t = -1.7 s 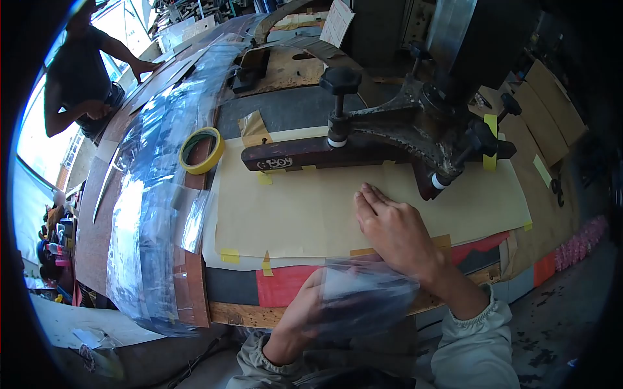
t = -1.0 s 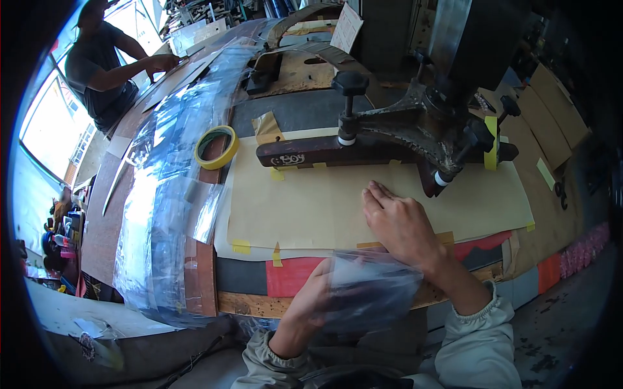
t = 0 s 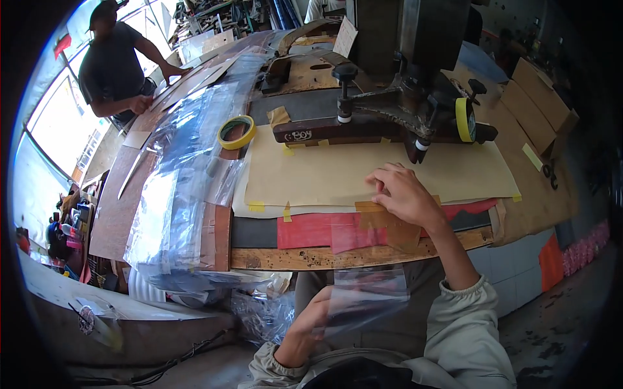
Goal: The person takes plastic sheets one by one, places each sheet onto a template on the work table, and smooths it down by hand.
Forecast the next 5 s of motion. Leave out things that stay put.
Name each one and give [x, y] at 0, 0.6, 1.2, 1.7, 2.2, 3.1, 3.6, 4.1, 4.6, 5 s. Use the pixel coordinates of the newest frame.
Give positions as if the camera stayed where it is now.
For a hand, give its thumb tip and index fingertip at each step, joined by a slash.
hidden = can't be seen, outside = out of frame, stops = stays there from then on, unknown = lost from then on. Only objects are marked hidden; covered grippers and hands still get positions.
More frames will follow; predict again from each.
stack of clear plastic sheets: [368, 297] [383, 303] [379, 296] [375, 355] [379, 322] [396, 346] [376, 296] [376, 266] [377, 258] [375, 253]
clear plastic sheet: [362, 214] [392, 190] [384, 341] [382, 331] [388, 259] hidden hidden hidden hidden hidden
clear plastic sheet: hidden hidden hidden hidden hidden [385, 323] [372, 162] [358, 180] [360, 176] [357, 175]
left hand: [351, 300]/[365, 291] [367, 310]/[387, 294] [362, 307]/[379, 298] [335, 380]/[363, 375] [362, 338]/[388, 322] [367, 369]/[389, 357] [355, 281]/[384, 268] [357, 237]/[370, 234] [360, 230]/[375, 228] [354, 226]/[367, 223]
right hand: [377, 195]/[374, 180] [424, 176]/[420, 178] [454, 332]/[422, 321] [371, 301]/[368, 303] [384, 238]/[390, 205] [374, 319]/[375, 309] [371, 129]/[376, 125] [356, 202]/[365, 171] [355, 195]/[367, 166] [352, 188]/[364, 160]

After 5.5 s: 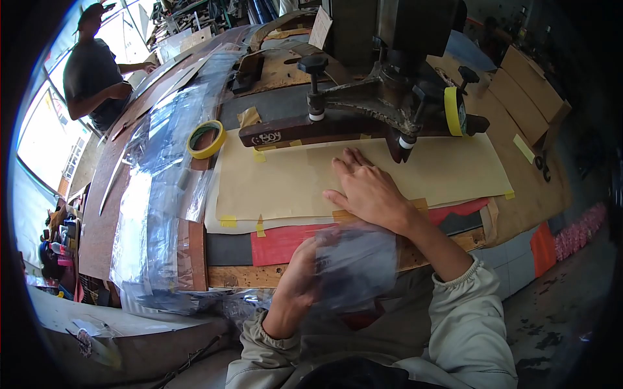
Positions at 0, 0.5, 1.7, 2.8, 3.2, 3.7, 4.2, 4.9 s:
left hand: [320, 238]/[339, 232] [322, 235]/[340, 230] [331, 238]/[344, 231] [335, 239]/[346, 232] [329, 242]/[345, 229] stops
right hand: [331, 191]/[344, 163] [332, 189]/[345, 162] [332, 190]/[341, 156] [330, 192]/[351, 195] stops

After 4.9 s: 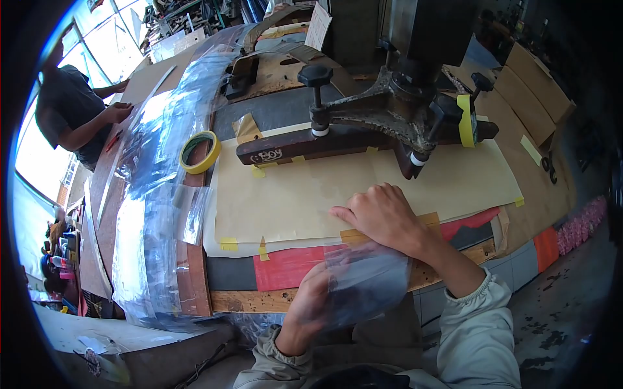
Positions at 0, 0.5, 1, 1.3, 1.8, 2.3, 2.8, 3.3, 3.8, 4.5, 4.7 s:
stack of clear plastic sheets: [367, 284] [367, 284] [366, 287] [366, 296] [364, 328] [366, 359] [364, 384] [357, 360] [362, 344] [361, 343] [359, 348]
clear plastic sheet: [342, 194] [342, 194] [342, 194] [342, 194] [342, 194] [347, 224] [348, 232] [346, 247] stops
left hand: [336, 270]/[352, 256] [338, 271]/[353, 254] [343, 263]/[353, 254] [348, 266]/[357, 259] [344, 310]/[356, 294] [346, 355]/[369, 337] outside/[360, 367] [336, 359]/[354, 339] [339, 339]/[352, 329] [336, 342]/[346, 330] [338, 351]/[352, 333]
right hand: [335, 212]/[361, 213] [339, 213]/[360, 213] [337, 213]/[359, 212] [334, 213]/[360, 213] [342, 252]/[363, 247] [353, 225]/[348, 199] [352, 229]/[341, 207] [367, 282]/[363, 260] [377, 278]/[373, 251] [381, 277]/[373, 246] [372, 280]/[362, 252]

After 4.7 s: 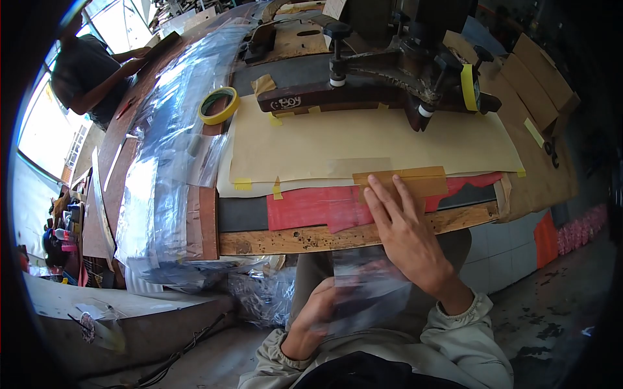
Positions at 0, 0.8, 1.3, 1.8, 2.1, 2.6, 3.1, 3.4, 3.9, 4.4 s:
stack of clear plastic sheets: [370, 291] [363, 290] [363, 291] [362, 288] [362, 288] [375, 259] [378, 219] [378, 210] [372, 214] [366, 211]
clear plastic sheet: [359, 194] [361, 194] [362, 196] [364, 196] [364, 196] [356, 171] [355, 149] stops
left hand: [349, 292]/[363, 274] [346, 289]/[363, 275] [346, 290]/[363, 270] [342, 288]/[362, 268] [340, 286]/[360, 272] [350, 245]/[365, 232] [358, 190]/[369, 185] [366, 216]/[365, 180] [353, 190]/[358, 185] [348, 191]/[355, 189]
right hand: [383, 219]/[374, 190] [374, 220]/[364, 187] [381, 220]/[365, 187] [374, 223]/[368, 188] [375, 220]/[369, 187] [382, 178]/[363, 154] [378, 150]/[366, 134] [378, 141]/[363, 128] [375, 143]/[361, 120] [371, 142]/[363, 121]

